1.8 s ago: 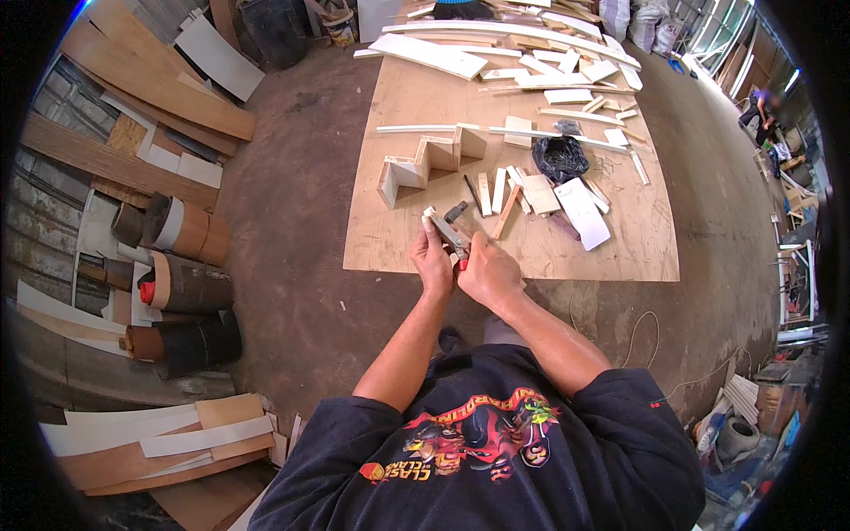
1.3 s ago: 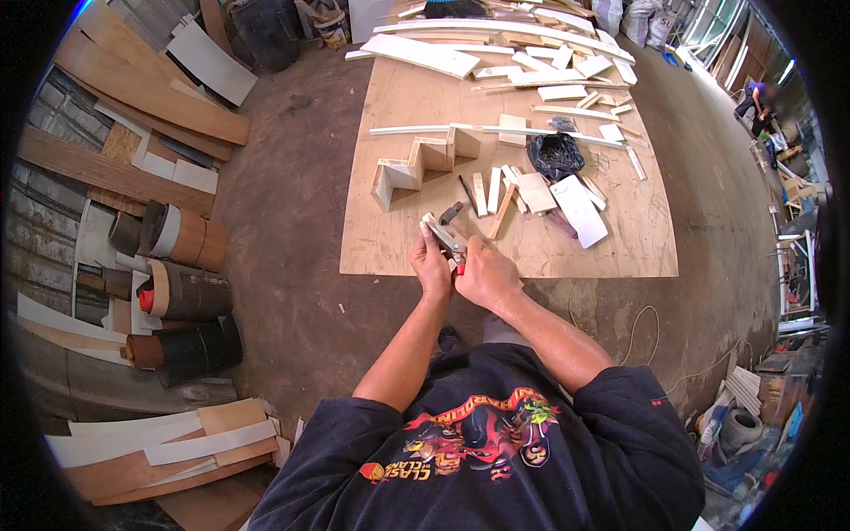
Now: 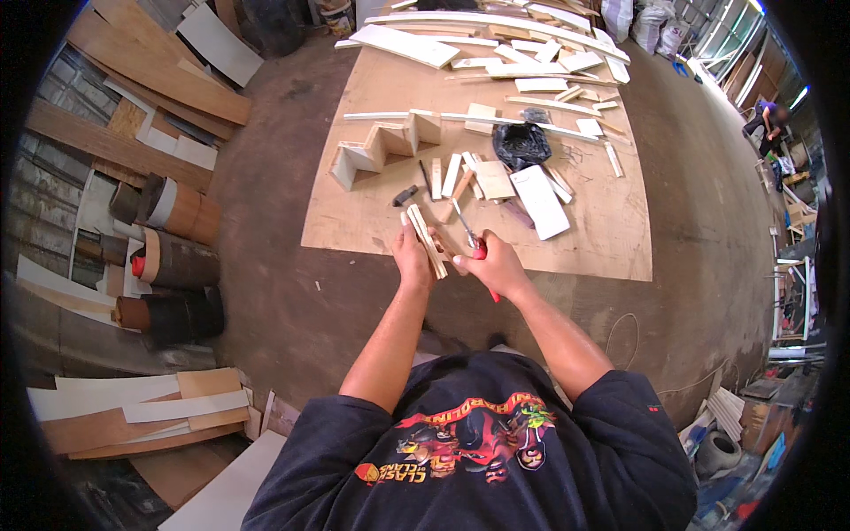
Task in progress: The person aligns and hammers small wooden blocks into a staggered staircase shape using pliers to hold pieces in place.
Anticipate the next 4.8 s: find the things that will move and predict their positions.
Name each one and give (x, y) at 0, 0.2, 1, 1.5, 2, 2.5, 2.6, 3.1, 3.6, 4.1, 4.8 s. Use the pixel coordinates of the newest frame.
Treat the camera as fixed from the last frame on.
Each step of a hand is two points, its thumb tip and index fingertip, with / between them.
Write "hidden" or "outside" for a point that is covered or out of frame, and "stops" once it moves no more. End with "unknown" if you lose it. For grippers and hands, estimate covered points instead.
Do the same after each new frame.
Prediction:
small pale wooden strip piece: (426, 242) (460, 246) (479, 255) (343, 259) (280, 265) (271, 230) (270, 215) (279, 172) (259, 187) (257, 197) (276, 190)
red-handled metal snips: (474, 242) (515, 260) (525, 263) (387, 259) (306, 265) (339, 253) (344, 240) (349, 191) (322, 208) (318, 216) (328, 207)
left hand: (404, 217)/(424, 220) (440, 222)/(456, 227) (457, 244)/(469, 242) (332, 248)/(344, 252) (272, 253)/(295, 256) (254, 232)/(278, 227) (253, 219)/(278, 210) (264, 177)/(285, 168) (246, 191)/(264, 184) (244, 200)/(260, 194) (263, 192)/(278, 186)
right hand: (459, 260)/(478, 249) (495, 273)/(497, 264) (508, 279)/(498, 275) (370, 274)/(365, 275) (295, 279)/(291, 282) (337, 271)/(347, 248) (353, 255)/(359, 237) (361, 200)/(364, 183) (332, 212)/(336, 200) (328, 224)/(335, 209) (336, 217)/(346, 200)

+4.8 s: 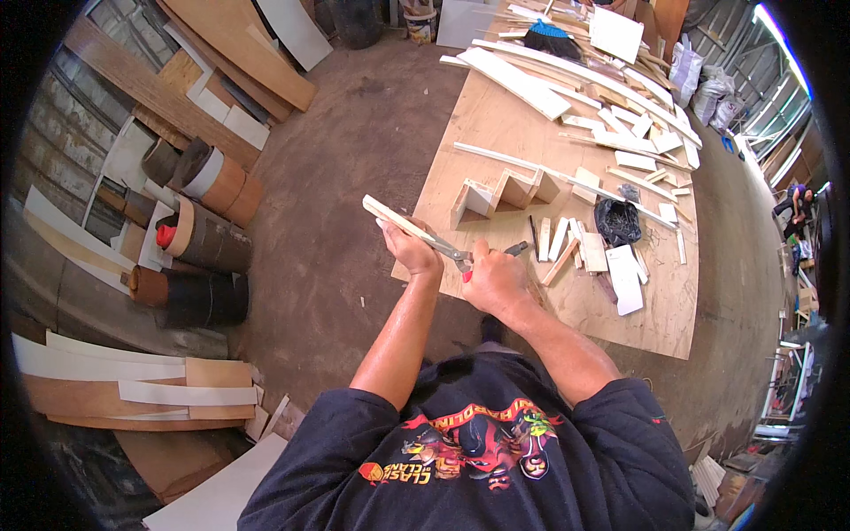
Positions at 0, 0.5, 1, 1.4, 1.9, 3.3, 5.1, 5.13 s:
small pale wooden strip piece: (400, 222) (408, 218) (408, 217) (415, 212) (423, 213) (483, 222) (576, 276) (578, 275)
red-handled metal snips: (462, 259) (463, 256) (472, 258) (472, 256) (474, 257) (517, 261) (613, 307) (616, 306)
left hand: (384, 220)/(403, 218) (390, 222)/(413, 219) (391, 215)/(414, 214) (398, 210)/(418, 211) (406, 213)/(425, 213) (470, 219)/(482, 214) (568, 275)/(570, 263) (571, 274)/(573, 261)
right hand: (470, 273)/(484, 256) (471, 270)/(485, 253) (480, 272)/(492, 256) (479, 270)/(496, 254) (481, 271)/(496, 256) (526, 275)/(534, 267) (620, 320)/(626, 306) (623, 318)/(628, 304)

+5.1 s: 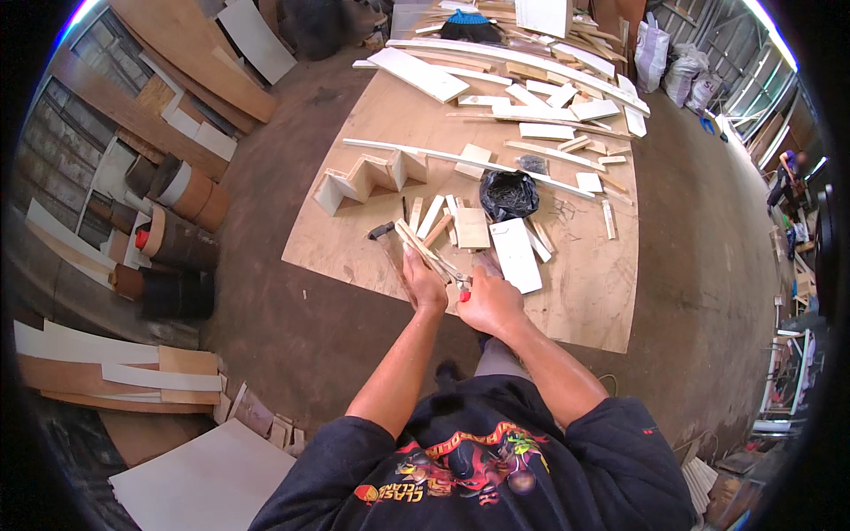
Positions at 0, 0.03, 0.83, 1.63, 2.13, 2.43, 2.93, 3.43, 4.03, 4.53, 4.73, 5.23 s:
small pale wooden strip piece: (421, 250) (424, 248) (460, 216) (459, 240) (454, 243) (455, 238) (459, 231) (456, 225) (464, 222) (462, 229) (460, 232) (452, 240)
red-handled metal snips: (461, 281) (464, 280) (505, 249) (490, 261) (484, 258) (487, 253) (493, 246) (487, 246) (487, 241) (486, 247) (486, 251) (506, 248)
left hand: (406, 248)/(417, 237) (409, 247)/(421, 235) (450, 214)/(458, 205) (448, 236)/(456, 229) (443, 239)/(453, 234) (445, 233)/(456, 231) (450, 226)/(461, 224) (445, 219)/(455, 217) (457, 219)/(467, 216) (456, 227)/(461, 227) (453, 227)/(457, 227) (444, 232)/(449, 232)
right hand: (468, 297)/(483, 282) (472, 295)/(487, 280) (512, 265)/(522, 255) (495, 275)/(505, 267) (489, 269)/(495, 267) (495, 265)/(497, 262) (501, 259)/(509, 259) (496, 261)/(502, 257) (492, 252)/(501, 248) (489, 259)/(496, 258) (491, 264)/(496, 265) (500, 263)/(514, 251)

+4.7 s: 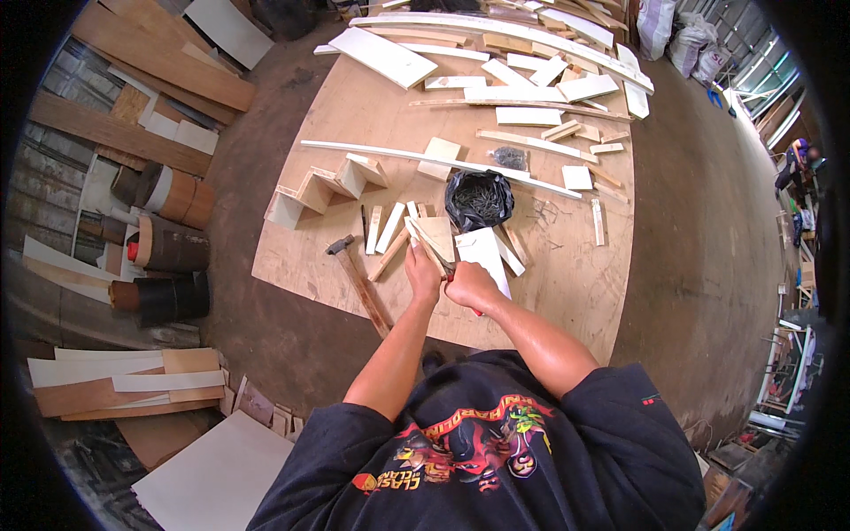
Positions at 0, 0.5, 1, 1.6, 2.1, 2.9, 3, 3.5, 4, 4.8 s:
small pale wooden strip piece: (424, 244) (414, 253) (423, 266) (425, 272) (375, 300) (308, 299) (312, 299) (393, 272) (374, 285) (303, 340)
red-handled metal snips: (448, 271) (473, 262) (471, 271) stops
reddish-brown sanding block: hidden (453, 284) (453, 284) (453, 284) (453, 284) (453, 284) (453, 284) (451, 280) (375, 278) (276, 345)
left hand: (414, 241)/(422, 237) (404, 248)/(413, 243) (419, 262)/(432, 264) (412, 267)/(428, 274) (361, 284)/(382, 294) (299, 292)/(311, 296) (304, 290)/(315, 295) (384, 265)/(390, 268) (363, 261)/(380, 273) (301, 317)/(311, 336)
right hand: (453, 284)/(461, 283) (466, 279)/(484, 263) (420, 249)/(429, 254) (417, 248)/(425, 240) (367, 270)/(367, 263) (320, 307)/(325, 299) (329, 306)/(336, 297) (454, 289)/(461, 286) (386, 283)/(387, 270) (297, 334)/(299, 321)

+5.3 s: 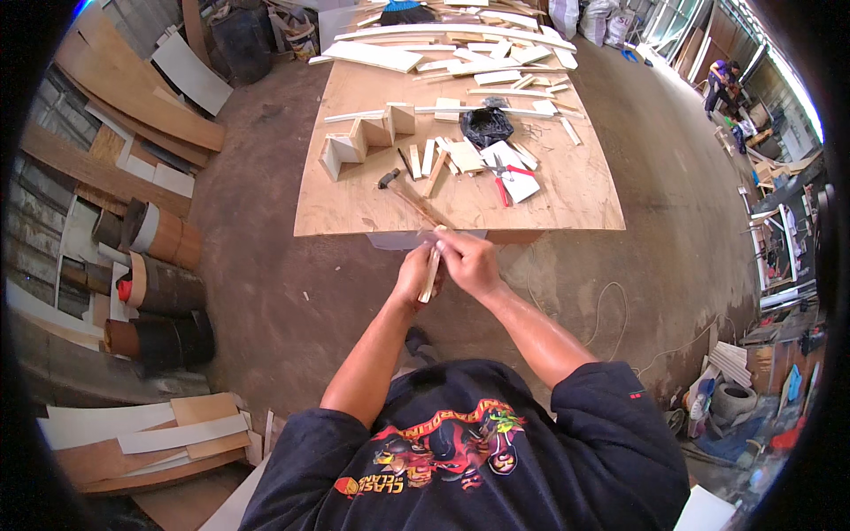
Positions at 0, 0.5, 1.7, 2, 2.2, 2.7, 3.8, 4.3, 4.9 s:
small pale wooden strip piece: (432, 268) (401, 304) (214, 259) (203, 236) (195, 234) (174, 240) (172, 239) (175, 243) (175, 245)
reddish-brown sanding block: (433, 239) (392, 286) (190, 234) (186, 205) (177, 207) (159, 216) (177, 211) (173, 217) (173, 220)
left hand: (428, 238)/(440, 254) (389, 278)/(406, 294) (210, 236)/(216, 250) (201, 215)/(205, 229) (195, 210)/(198, 222) (177, 219)/(176, 231) (175, 221)/(173, 238) stops
right hand: (442, 243)/(438, 231) (404, 287)/(399, 275) (207, 235)/(207, 226) (198, 214)/(198, 205) (190, 211)/(191, 202) (169, 219)/(170, 210) (182, 219)/(188, 214) stops

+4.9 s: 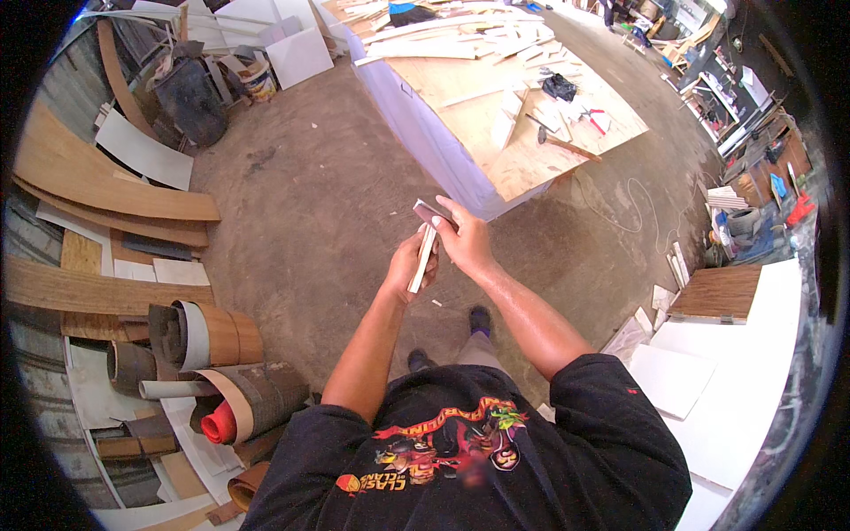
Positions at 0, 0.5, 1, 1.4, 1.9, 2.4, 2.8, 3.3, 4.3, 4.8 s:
small pale wooden strip piece: (424, 258) (425, 234) (425, 230) (419, 228) (423, 232) (427, 234) (424, 235) (428, 233) (430, 225) (439, 229)
reddish-brown sanding block: (429, 214) (436, 195) (429, 203) (405, 245) (408, 242) (412, 240) (427, 216) (428, 216) (429, 223) (447, 196)
left hand: (421, 228)/(433, 248) (417, 228)/(432, 233) (401, 221)/(428, 235) (367, 228)/(425, 222) (369, 228)/(427, 239) (386, 227)/(433, 241) (370, 227)/(431, 240) (377, 224)/(436, 238) (380, 222)/(435, 226) (397, 221)/(447, 233)
right hand: (439, 218)/(436, 206) (439, 201)/(438, 195) (435, 213)/(430, 204) (424, 237)/(417, 230) (430, 233)/(425, 225) (430, 235)/(424, 228) (434, 226)/(429, 218) (441, 224)/(433, 214) (440, 230)/(430, 220) (451, 208)/(442, 198)

